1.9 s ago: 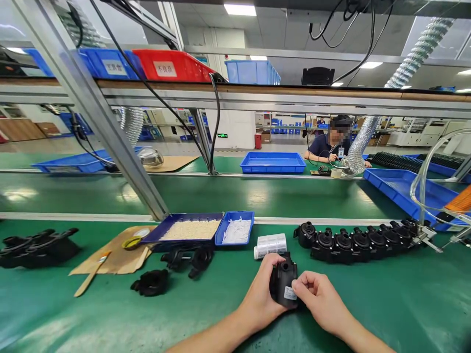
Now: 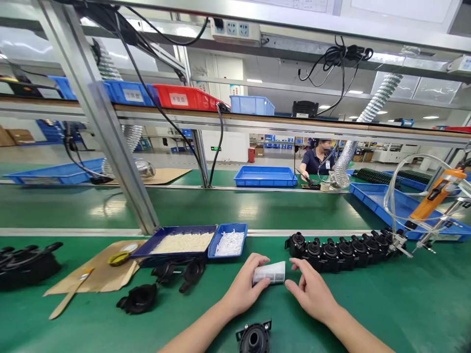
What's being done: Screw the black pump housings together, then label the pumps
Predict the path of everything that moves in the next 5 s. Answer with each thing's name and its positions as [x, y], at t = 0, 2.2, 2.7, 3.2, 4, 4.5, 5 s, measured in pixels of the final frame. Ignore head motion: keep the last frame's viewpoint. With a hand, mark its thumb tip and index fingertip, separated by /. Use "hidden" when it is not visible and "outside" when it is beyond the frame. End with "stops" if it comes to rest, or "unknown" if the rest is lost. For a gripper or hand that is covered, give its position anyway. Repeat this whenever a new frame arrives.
roll of silver-white labels: [269, 274] hidden hidden [278, 287] [275, 282] stops

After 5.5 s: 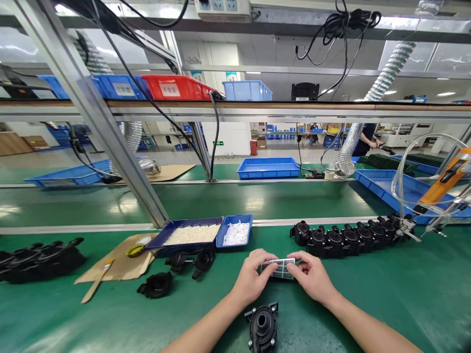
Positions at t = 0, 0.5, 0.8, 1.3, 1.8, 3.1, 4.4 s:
roll of silver-white labels: [278, 268] [278, 266] [276, 265] [283, 265] [289, 271] [263, 247] [263, 247]
black pump housing: [300, 233] [300, 233] [300, 233] [300, 233] [300, 233] [290, 263] [282, 267]
small silver label: hidden hidden hidden hidden hidden [296, 219] [298, 229]
left hand: [277, 263]/[278, 265] [276, 263]/[279, 261] [276, 262]/[279, 258] [276, 258]/[277, 258] [280, 266]/[284, 263] [290, 290]/[283, 246] [284, 289]/[282, 250]
right hand: [288, 265]/[286, 264] [291, 261]/[288, 258] [292, 266]/[286, 257] [294, 260]/[295, 239] [293, 267]/[297, 243] [297, 251]/[294, 224] [289, 268]/[300, 231]

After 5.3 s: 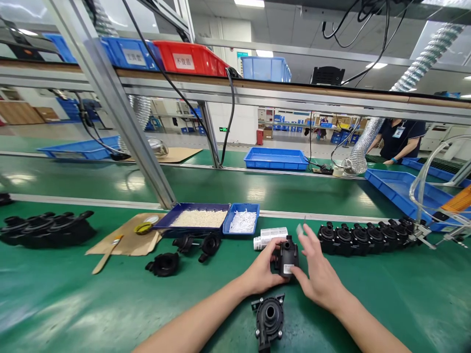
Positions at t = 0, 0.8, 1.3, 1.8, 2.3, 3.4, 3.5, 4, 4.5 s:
black pump housing: [286, 258] [295, 317] [284, 332] stops
black pump housing: [327, 237] [327, 237] [325, 243] [289, 265] [281, 257] [280, 254] [279, 254] [306, 260] [310, 326]
small silver label: hidden hidden hidden hidden [296, 254] [284, 265] [282, 265] hidden hidden
small silver label: [300, 230] [284, 253] [344, 206] [314, 224] [307, 225] [301, 228] [303, 228] [317, 227] [330, 257]
left hand: [291, 281]/[288, 244] [284, 274]/[291, 278] [290, 277]/[297, 267] [288, 275]/[291, 254] [285, 265]/[286, 241] [285, 259]/[280, 238] [285, 260]/[279, 237] [292, 291]/[295, 245] [287, 273]/[296, 260]
right hand: [299, 266]/[301, 237] outside/[289, 256] [324, 230]/[340, 209] [307, 243]/[318, 222] [303, 248]/[310, 227] [290, 260]/[303, 235] [291, 260]/[305, 233] [303, 269]/[317, 230] [324, 323]/[334, 259]

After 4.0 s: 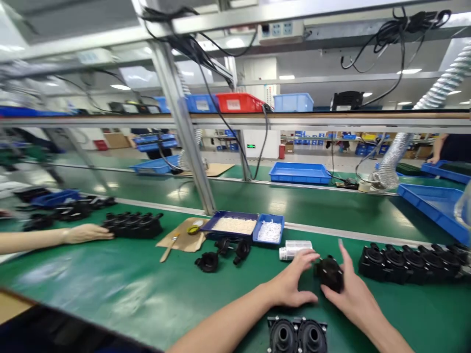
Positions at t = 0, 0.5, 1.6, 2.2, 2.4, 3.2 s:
black pump housing: [330, 275] [336, 345] stops
black pump housing: [372, 262] [372, 262] [309, 267] [308, 264] stops
small silver label: [341, 242] [356, 275] [326, 258] [311, 276] stops
left hand: [316, 306]/[318, 258] [311, 286]/[319, 274] [308, 279]/[310, 254] [308, 273]/[307, 251] stops
right hand: [326, 285]/[340, 245] [351, 345]/[360, 278] [330, 256]/[329, 260] [314, 268]/[314, 279] [314, 268]/[314, 279] [312, 273]/[312, 282]

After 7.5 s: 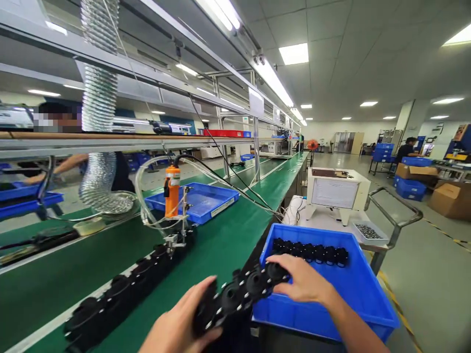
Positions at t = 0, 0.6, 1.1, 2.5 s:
black pump housing: [208, 313] [300, 259] [293, 261] hidden
black pump housing: [233, 297] [316, 261] [309, 263] hidden
black pump housing: [255, 283] [333, 263] [323, 264] hidden
black pump housing: [276, 272] [348, 263] [336, 265] hidden
right hand: [276, 296]/[268, 263] [353, 272]/[345, 254] [343, 271]/[341, 256] unknown

